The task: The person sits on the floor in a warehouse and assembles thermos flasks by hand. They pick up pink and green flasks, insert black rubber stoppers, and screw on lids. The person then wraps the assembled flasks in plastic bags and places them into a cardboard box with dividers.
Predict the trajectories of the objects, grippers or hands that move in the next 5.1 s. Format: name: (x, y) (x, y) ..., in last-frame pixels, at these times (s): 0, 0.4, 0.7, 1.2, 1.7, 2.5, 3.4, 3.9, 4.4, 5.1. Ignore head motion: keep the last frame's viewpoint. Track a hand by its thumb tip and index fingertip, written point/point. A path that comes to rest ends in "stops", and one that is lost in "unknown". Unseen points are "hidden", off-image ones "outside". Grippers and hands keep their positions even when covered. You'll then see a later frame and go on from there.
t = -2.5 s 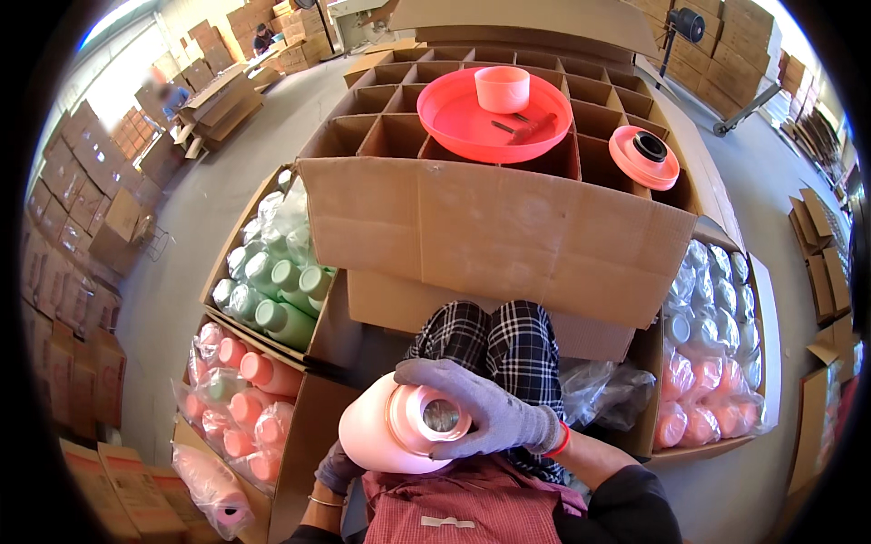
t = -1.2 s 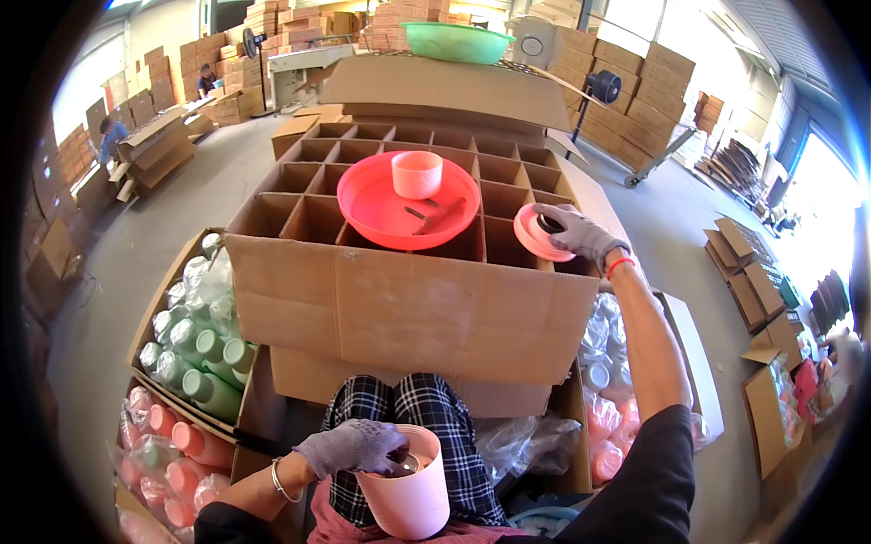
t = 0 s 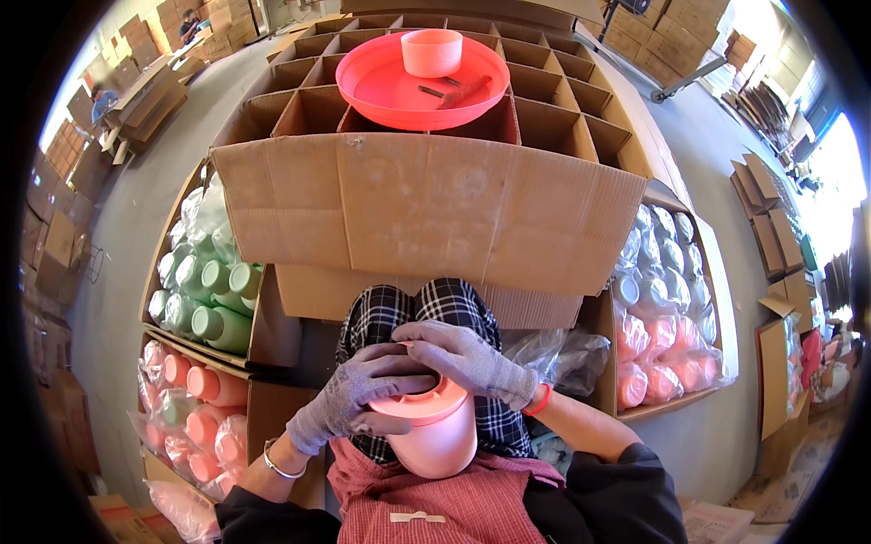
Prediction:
pink thermos flask: (431, 430) (425, 434) (424, 433) (463, 448) (475, 419) (445, 399) (333, 349) (314, 336) (341, 374) (346, 354)
pink flask base with black plug: (416, 392) (407, 395) (416, 395) (517, 447) (549, 408) (545, 397) (359, 320) (286, 281) (359, 345) (378, 329)
red-handled pronged tool: (463, 92) (463, 92) (463, 92) (463, 92) (463, 92) (463, 92) (463, 92) (463, 92) (463, 92) (427, 102)
left hand: (411, 429)/(428, 384) (404, 432)/(424, 384) (393, 402)/(400, 371) (384, 423)/(386, 403) (428, 416)/(440, 395) (391, 367)/(405, 351) (272, 322)/(294, 306) (260, 318)/(286, 315) (295, 309)/(325, 335) (290, 335)/(304, 329)
right hand: (415, 349)/(402, 338) (404, 359)/(394, 344) (422, 408)/(409, 358) (503, 449)/(507, 442) (518, 375)/(503, 338) (515, 330)/(493, 301) (392, 364)/(348, 271) (358, 353)/(311, 247) (400, 425)/(310, 328) (431, 103)/(425, 91)

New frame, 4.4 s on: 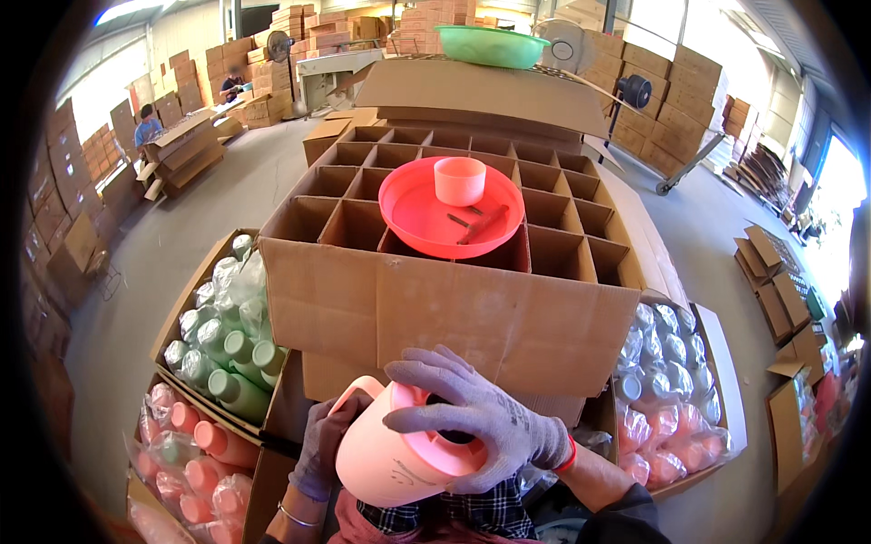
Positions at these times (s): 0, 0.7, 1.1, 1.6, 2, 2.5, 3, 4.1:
pink thermos flask: (395, 449) (383, 435) (375, 439) (372, 441) (384, 441) (393, 453) (372, 441) (375, 444)
pink flask base with black plug: (442, 427) (429, 415) (418, 415) (413, 421) (440, 413) (416, 398) (337, 387) hidden
red-handled pronged tool: (482, 226) (478, 229) (461, 254) (433, 426) (448, 398) (448, 215) (465, 237) (465, 237)
left hand: (356, 391)/(376, 416) (335, 410)/(347, 407) (334, 415)/(343, 411) (334, 402)/(351, 411) (334, 419)/(338, 409) (349, 442)/(345, 414) (350, 470)/(340, 437) (363, 486)/(367, 464)
right hand: (444, 490)/(390, 411) (485, 231)/(481, 218) (452, 270)/(448, 256) (443, 433)/(427, 420) (433, 414)/(443, 397) (458, 227)/(457, 213) (569, 390)/(568, 373) (544, 468)/(549, 449)

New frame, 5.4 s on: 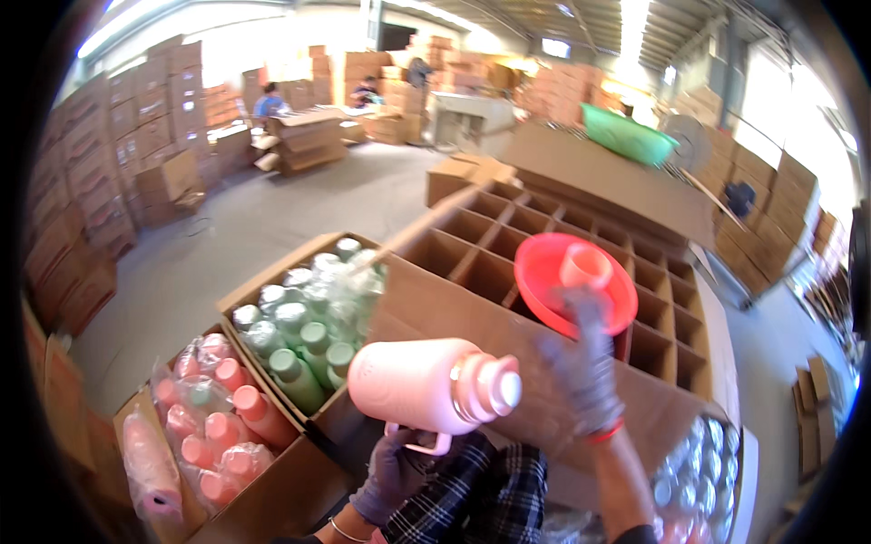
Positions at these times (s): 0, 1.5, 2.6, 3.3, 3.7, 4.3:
pink thermos flask: (425, 386) (470, 515) (424, 511) hidden hidden hidden
pink cup lid: (585, 268) (505, 482) (473, 485) hidden hidden hidden
clear plastic bag: hidden hidden (191, 352) (191, 352) (193, 346) (228, 296)
left hand: (414, 432)/(420, 410) (427, 531)/(440, 512) (383, 443)/(392, 431) (229, 366)/(216, 361) (206, 373)/(200, 373) (288, 361)/(296, 349)
right hand: (545, 329)/(569, 298) (487, 467)/(478, 460) (476, 488)/(465, 467) (495, 458)/(483, 456) (495, 450)/(487, 456) (440, 403)/(439, 390)

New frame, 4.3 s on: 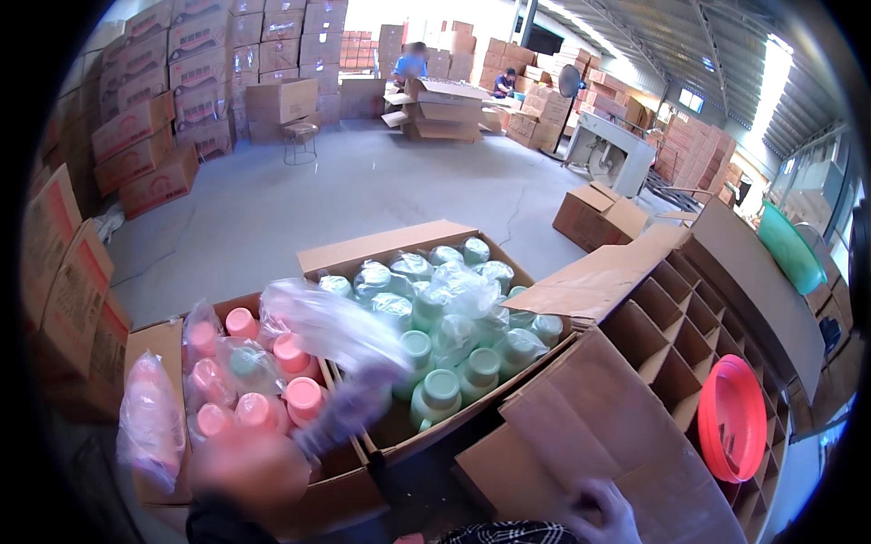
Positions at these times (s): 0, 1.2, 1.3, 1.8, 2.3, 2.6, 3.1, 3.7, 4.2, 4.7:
pink thermos flask: hidden outside outside outside outside outside (383, 397) (386, 420) stops
pink cup lid: hidden outside outside outside outside outside (393, 355) (389, 410) stops
clear plastic bag: (333, 324) (666, 479) (657, 486) outside outside outside (387, 383) (397, 420) stops
green thermos flask: (364, 386) (364, 386) (364, 386) (364, 386) (364, 386) (364, 386) (365, 382) (365, 378) (379, 361) outside
green cup lid: (361, 368) (361, 368) (361, 368) (361, 368) (361, 368) (361, 368) hidden hidden (360, 356) outside
left hand: (372, 391)/(388, 379) (551, 517)/(580, 494) (550, 524)/(563, 508) outside outside outside (353, 382)/(353, 379) (370, 361)/(365, 344) (370, 381)/(359, 329) outside
right hand: (568, 516)/(568, 498) (596, 528)/(621, 495) (614, 527)/(622, 515) outside outside outside (455, 512)/(456, 491) (491, 529)/(490, 517) (480, 517)/(493, 485) outside/(659, 529)

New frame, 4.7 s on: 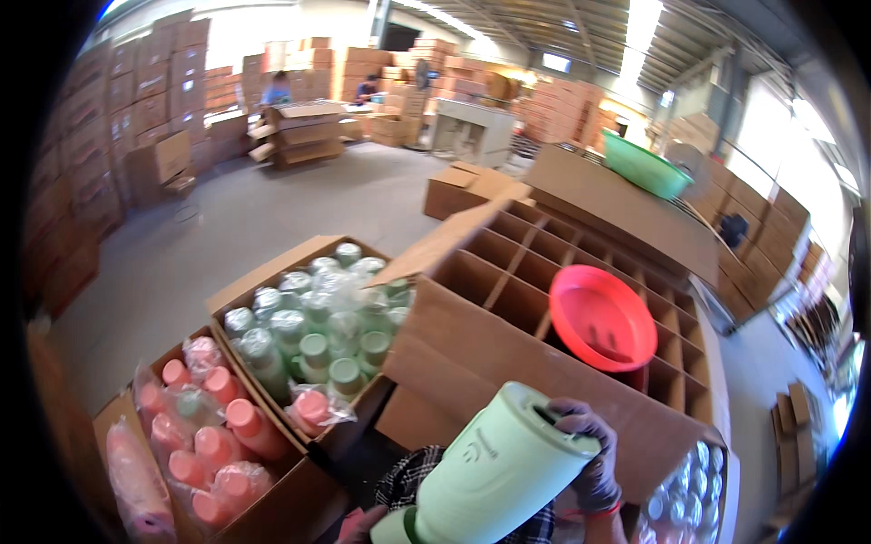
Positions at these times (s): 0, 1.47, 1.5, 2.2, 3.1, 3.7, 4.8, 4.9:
red-handled pronged tool: (604, 348) (474, 376) (437, 384) hidden hidden hidden hidden hidden
red plastic basin: (603, 318) (472, 338) (430, 345) (253, 402) (326, 426) stops
green thermos flask: (497, 469) outside outside (512, 539) (565, 540) (565, 540) hidden hidden
green cup lid: (393, 529) (443, 331) (400, 339) (242, 413) hidden hidden hidden hidden
empty cardboard box with dividers: (558, 340) (558, 340) (558, 340) (558, 340) (624, 356) (628, 356) (690, 441) (691, 439)
left hand: (368, 508)/(392, 504) (435, 407)/(422, 395) (402, 415)/(389, 404) (279, 426)/(267, 406) (602, 261)/(566, 253) (648, 366)/(645, 353) (696, 435)/(702, 412) (693, 435)/(701, 416)
right hand: (589, 464)/(551, 424) outside/(527, 526) outside/(530, 526) (546, 525)/(536, 503) (541, 458)/(532, 442) (606, 427)/(592, 406) (675, 477)/(676, 471) (669, 476)/(670, 471)

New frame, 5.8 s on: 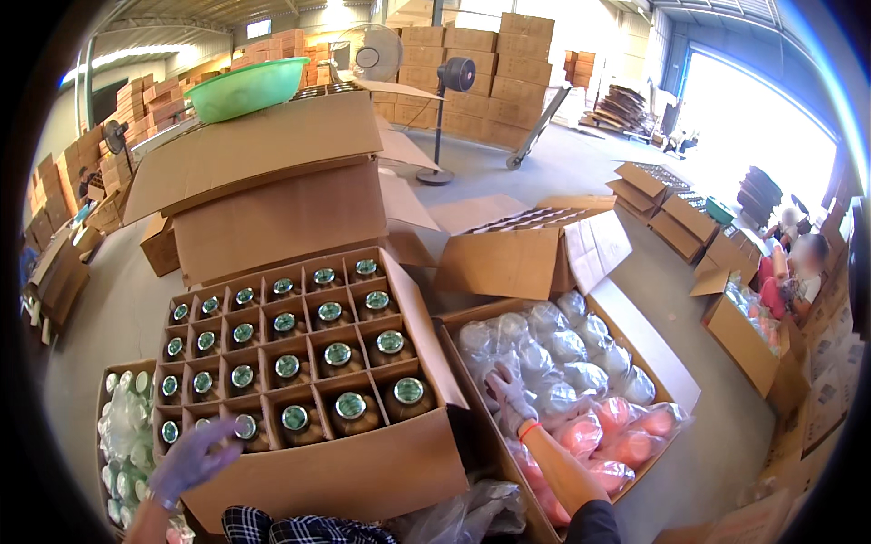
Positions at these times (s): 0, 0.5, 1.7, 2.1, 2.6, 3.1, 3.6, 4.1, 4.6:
empty cardboard box with dividers: (528, 248) (528, 248) (505, 258) (509, 247) (510, 248) (492, 245) (499, 248) (492, 240) (492, 240)
left hand: (245, 455)/(248, 427) outside (290, 487)/(290, 451) (289, 486)/(290, 447) (283, 484)/(291, 452) (290, 481)/(294, 445) (286, 473)/(296, 449) (293, 474)/(301, 442) (303, 471)/(312, 426)
right hand: (489, 374)/(493, 363) (432, 421)/(440, 395) (538, 281)/(569, 286) (514, 292)/(531, 280) (473, 282)/(477, 283) (482, 289)/(476, 272) (500, 282)/(501, 275) (473, 310)/(478, 307) (404, 396)/(403, 372)

